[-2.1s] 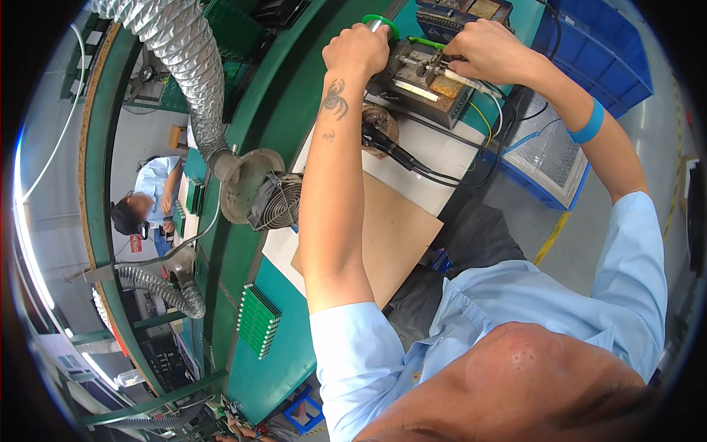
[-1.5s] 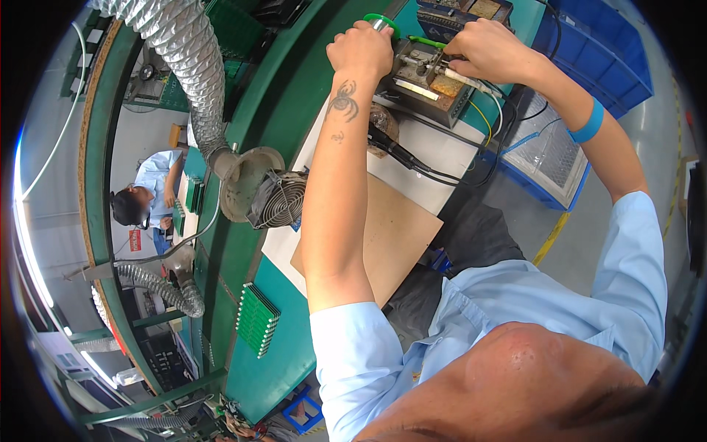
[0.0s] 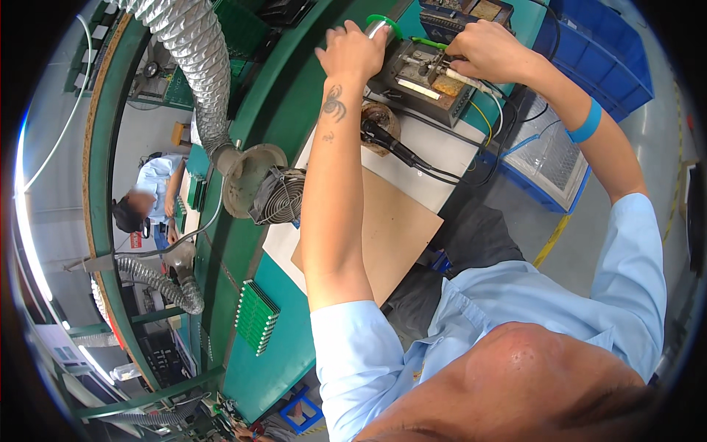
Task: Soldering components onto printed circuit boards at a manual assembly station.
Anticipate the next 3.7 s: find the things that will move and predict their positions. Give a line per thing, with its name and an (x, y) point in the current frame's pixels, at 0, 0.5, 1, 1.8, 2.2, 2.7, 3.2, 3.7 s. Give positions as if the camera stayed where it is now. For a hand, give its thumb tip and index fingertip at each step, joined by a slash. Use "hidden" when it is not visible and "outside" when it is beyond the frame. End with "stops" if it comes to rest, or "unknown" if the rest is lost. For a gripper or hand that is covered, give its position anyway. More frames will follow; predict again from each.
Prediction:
left hand: (375, 31)/(354, 26) (407, 36)/(381, 29) (395, 42)/(370, 35) (397, 36)/(373, 33) (385, 38)/(365, 43) (382, 17)/(359, 24) (406, 38)/(375, 33) (383, 34)/(360, 39)

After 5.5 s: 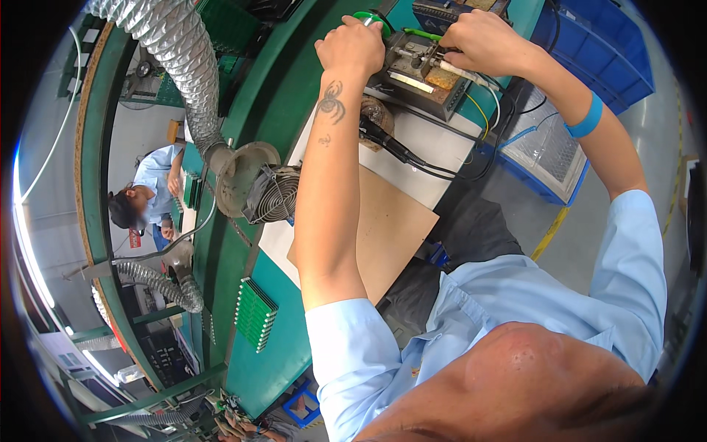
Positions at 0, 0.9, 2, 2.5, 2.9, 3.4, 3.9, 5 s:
green solder wire spool: (371, 23) (369, 25) (371, 25) (377, 24) (382, 26) (374, 26) (371, 27) (345, 2)
left hand: (376, 29)/(351, 37) (368, 30)/(343, 25) (369, 17)/(351, 22) (369, 17)/(354, 29) (379, 19)/(357, 28) (383, 39)/(357, 36) (374, 49)/(354, 43) outside/(356, 3)
right hand: (454, 49)/(457, 44) (449, 48)/(453, 44) (451, 48)/(454, 44) (453, 49)/(456, 44) (456, 49)/(459, 44) (453, 50)/(458, 45) (454, 51)/(457, 45) (381, 35)/(358, 46)

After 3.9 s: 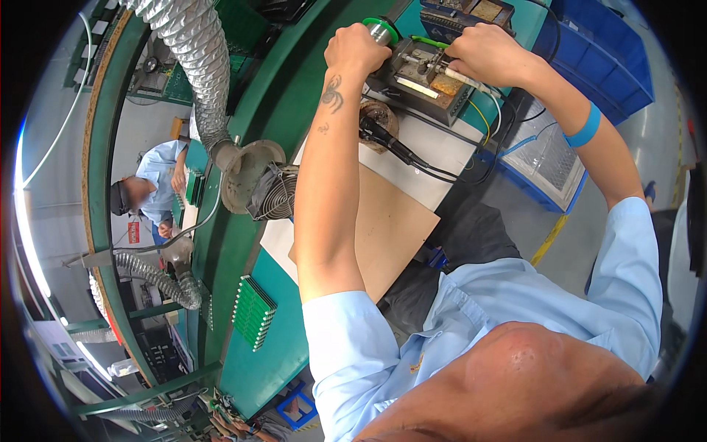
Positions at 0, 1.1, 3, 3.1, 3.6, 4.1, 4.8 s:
green solder wire spool: (380, 33) (359, 8) (347, 250) (347, 250) (348, 246) (343, 244) (382, 317)
metal spool axle rod: hidden hidden (355, 43) (358, 42) (374, 44) (373, 39) (373, 39)
left hand: (383, 54)/(363, 48) (387, 1)/(368, 10) (337, 249)/(344, 228) (338, 249)/(345, 228) (338, 248)/(345, 227) (335, 245)/(340, 225) (383, 316)/(375, 291)
right hand: (459, 59)/(463, 54) (393, 41)/(370, 51) (363, 33)/(349, 39) (344, 45)/(328, 52) (353, 64)/(333, 68) (464, 35)/outside (397, 326)/(373, 296)

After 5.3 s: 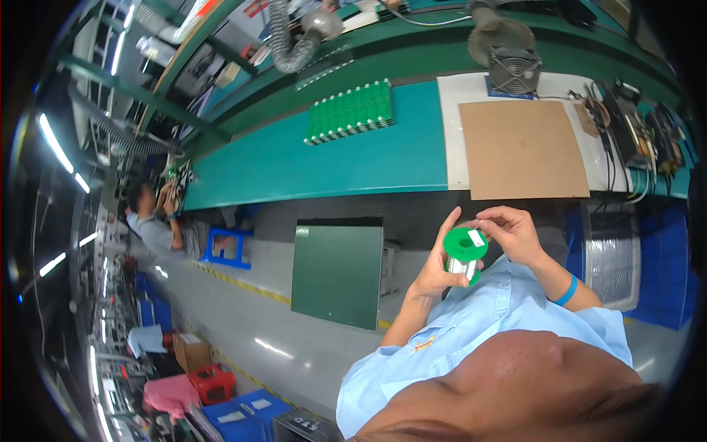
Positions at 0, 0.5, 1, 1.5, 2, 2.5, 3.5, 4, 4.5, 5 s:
green solder wire spool: (465, 254) (390, 266) (373, 277) (378, 221) (230, 82) hidden hidden hidden hidden hidden
left hand: (469, 274)/(466, 216) (403, 287)/(394, 230) (367, 295)/(369, 233) (305, 202)/(379, 174) (281, 154)/(300, 149) (248, 46)/(271, 38) unknown
right hand: (483, 226)/(477, 217) (498, 210)/(496, 198) (445, 253)/(426, 210) (381, 216)/(351, 183) (249, 34)/(228, 66) unknown

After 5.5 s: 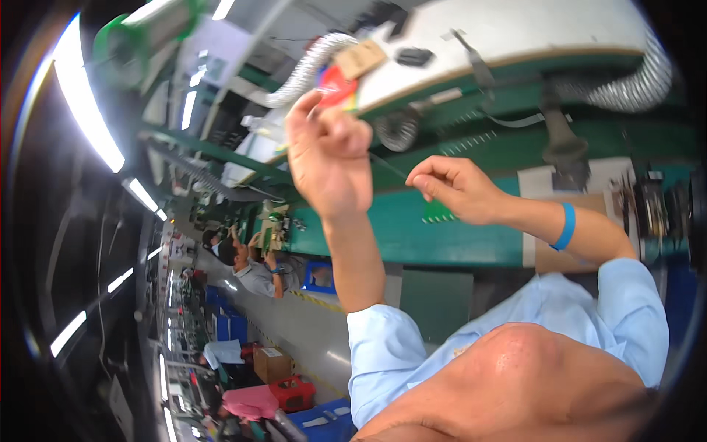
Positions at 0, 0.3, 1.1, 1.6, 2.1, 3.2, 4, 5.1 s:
green circuit board panel: (440, 210) (440, 210) (440, 210) (440, 210) (440, 210) (440, 210) (448, 192) (449, 185)
left hand: (292, 116)/(310, 91) (426, 198)/(444, 193) (535, 298)/(530, 287) (534, 299)/(534, 299) (528, 287)/(527, 286) (416, 195)/(405, 196) (407, 197)/(402, 203) (399, 187)/(400, 187)
right hand: (423, 179)/(416, 183) (503, 259)/(499, 260) (539, 299)/(538, 300) (572, 319)/(571, 316) (628, 317)/(630, 308) (595, 250)/(593, 241) (605, 242)/(606, 233) (602, 245)/(604, 236)

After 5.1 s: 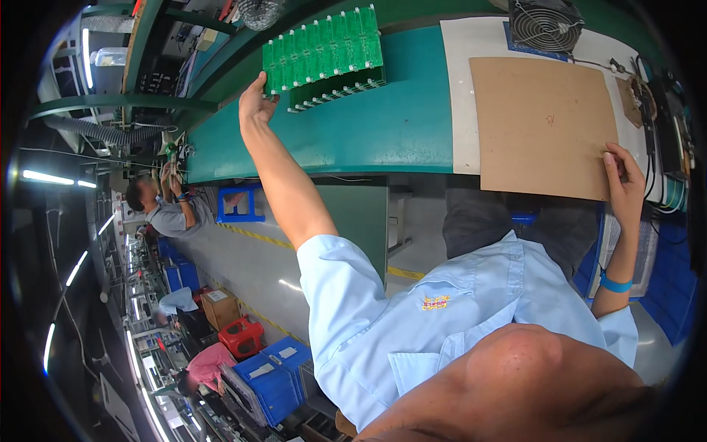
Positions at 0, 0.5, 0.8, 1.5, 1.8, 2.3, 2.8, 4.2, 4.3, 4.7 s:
green circuit board panel: (321, 51) (380, 77) (364, 102) (442, 119) (485, 137) (498, 128) (511, 116) hidden hidden hidden
brown cardboard sheet: (545, 126) (545, 126) (547, 130) (577, 122) (582, 125) (619, 118) (605, 120) (508, 135) (506, 134) (501, 130)
left hand: (263, 73)/(267, 74) (290, 93)/(298, 90) (285, 123)/(292, 119) (360, 122)/(366, 123) (401, 137)/(406, 140) (430, 136)/(436, 138) (445, 122)/(449, 125) (418, 134)/(460, 124) (425, 140)/(454, 125) (458, 150)/(475, 134)
right hand: (605, 162)/(606, 148) (572, 196)/(579, 158) (581, 196)/(587, 161) (602, 199)/(608, 163) (606, 196)/(609, 160) (618, 186)/(620, 159) (606, 178)/(606, 144) (556, 208)/(560, 167) stops

